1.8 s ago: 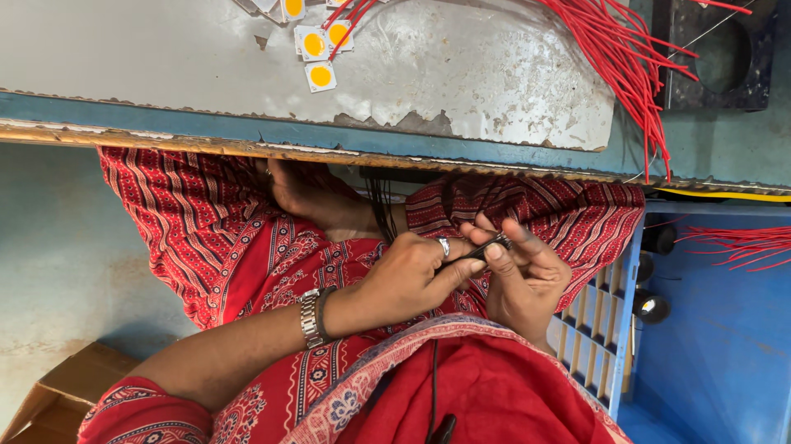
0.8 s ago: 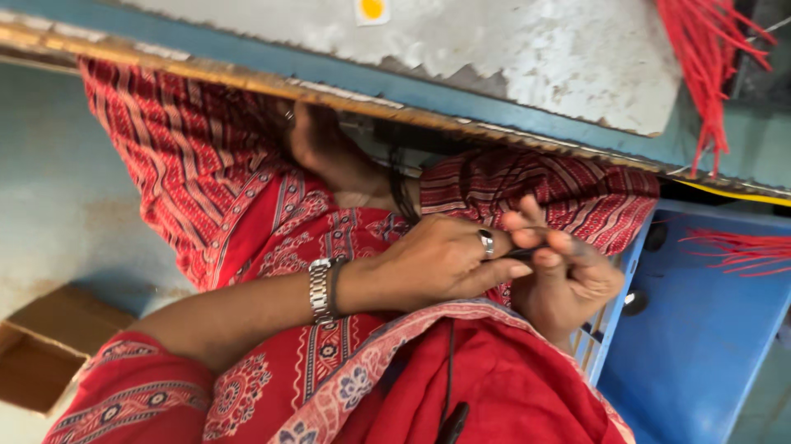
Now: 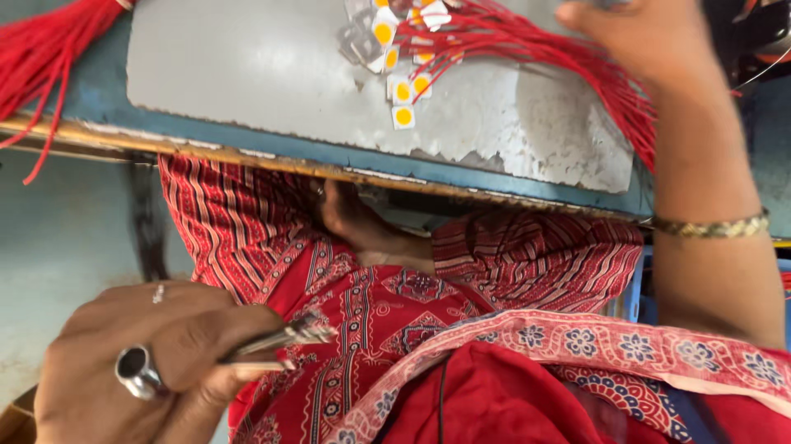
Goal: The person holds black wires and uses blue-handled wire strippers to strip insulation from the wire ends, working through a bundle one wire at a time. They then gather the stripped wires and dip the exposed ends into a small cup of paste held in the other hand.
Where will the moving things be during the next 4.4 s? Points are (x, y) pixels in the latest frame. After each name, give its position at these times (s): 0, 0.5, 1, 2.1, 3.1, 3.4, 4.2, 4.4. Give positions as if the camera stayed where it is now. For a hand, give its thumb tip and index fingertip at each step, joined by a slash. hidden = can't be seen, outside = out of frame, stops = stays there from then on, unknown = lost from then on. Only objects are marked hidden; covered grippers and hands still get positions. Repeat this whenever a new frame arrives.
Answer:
bundle of black wires: (253, 345) (428, 285) (473, 275) stops
small blue cup of paste: hidden (624, 32) (528, 260) (498, 266) (515, 258) (512, 262) (501, 275) (509, 268)
left hand: (276, 342)/(271, 312) (424, 295)/(408, 292) (468, 278)/(445, 299) (465, 273)/(447, 298) (469, 272)/(436, 288) (469, 273)/(437, 290) (467, 282)/(431, 296) (464, 279)/(431, 298)
right hand: (573, 17)/(598, 16) (557, 90)/outside (497, 273)/(624, 260) (473, 276)/(577, 276) (492, 268)/(605, 267) (489, 272)/(602, 270) (472, 281)/(595, 292) (488, 273)/(604, 281)

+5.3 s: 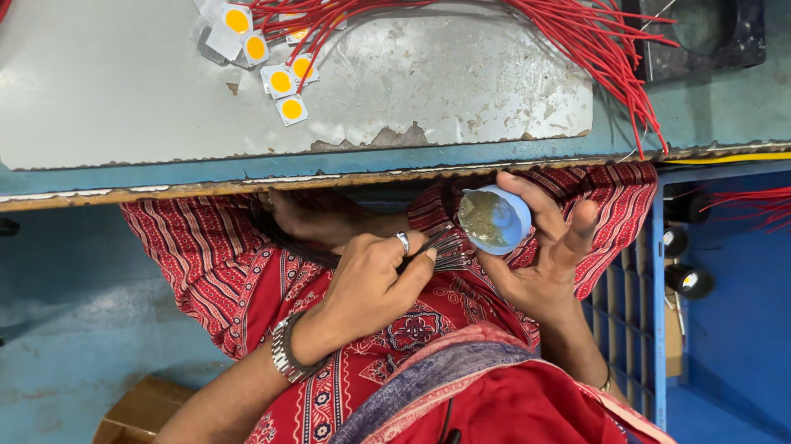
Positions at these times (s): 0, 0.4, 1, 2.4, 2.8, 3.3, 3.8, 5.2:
bundle of black wires: (433, 250) (437, 256) (442, 257) (408, 251) (405, 252) (413, 257) (412, 258) (404, 250)
small blue cup of paste: (494, 220) (487, 224) (488, 219) (476, 236) (476, 237) (468, 246) stops
left hand: (431, 252)/(408, 269) (436, 267)/(431, 247) (440, 272)/(434, 241) (418, 249)/(407, 258) (421, 256)/(409, 263) (427, 260)/(404, 264) (428, 260)/(401, 265) (416, 252)/(396, 266)
right hand: (477, 240)/(597, 210) (472, 241)/(585, 210) (465, 246)/(595, 190) (461, 254)/(572, 209) (464, 252)/(572, 213) (462, 258)/(564, 226) (466, 258)/(574, 223) (460, 259)/(573, 218)

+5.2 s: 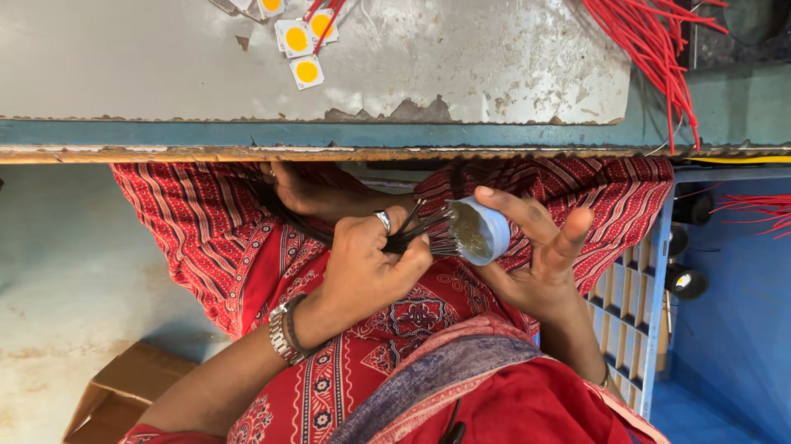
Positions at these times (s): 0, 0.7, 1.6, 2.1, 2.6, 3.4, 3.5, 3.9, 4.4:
small blue cup of paste: (477, 231) (476, 232) (490, 219) (483, 219) (477, 224) (470, 236) (468, 237) (460, 240) (469, 233)
left hand: (422, 237)/(401, 249) (434, 238)/(409, 245) (438, 231)/(412, 239) (432, 234)/(410, 243) (435, 236)/(411, 245) (423, 245)/(400, 255) stops
right hand: (466, 247)/(593, 212) (467, 246)/(596, 215) (475, 240)/(613, 189) (468, 241)/(602, 198) (463, 246)/(594, 206) (457, 255)/(583, 217) (455, 255)/(579, 221) (453, 257)/(570, 230) (458, 252)/(583, 218)

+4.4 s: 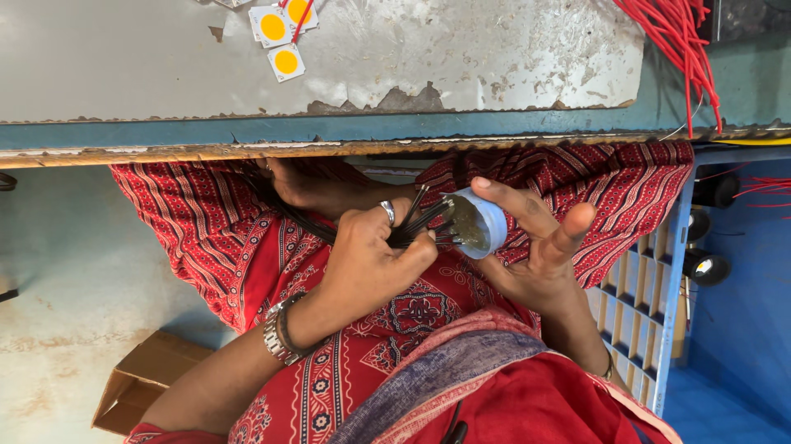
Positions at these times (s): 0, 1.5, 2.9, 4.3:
small blue cup of paste: (473, 223) (492, 214) (480, 219) (489, 217)
right hand: (463, 242)/(593, 208) (477, 233)/(626, 202) (467, 240)/(609, 202) (473, 237)/(626, 197)

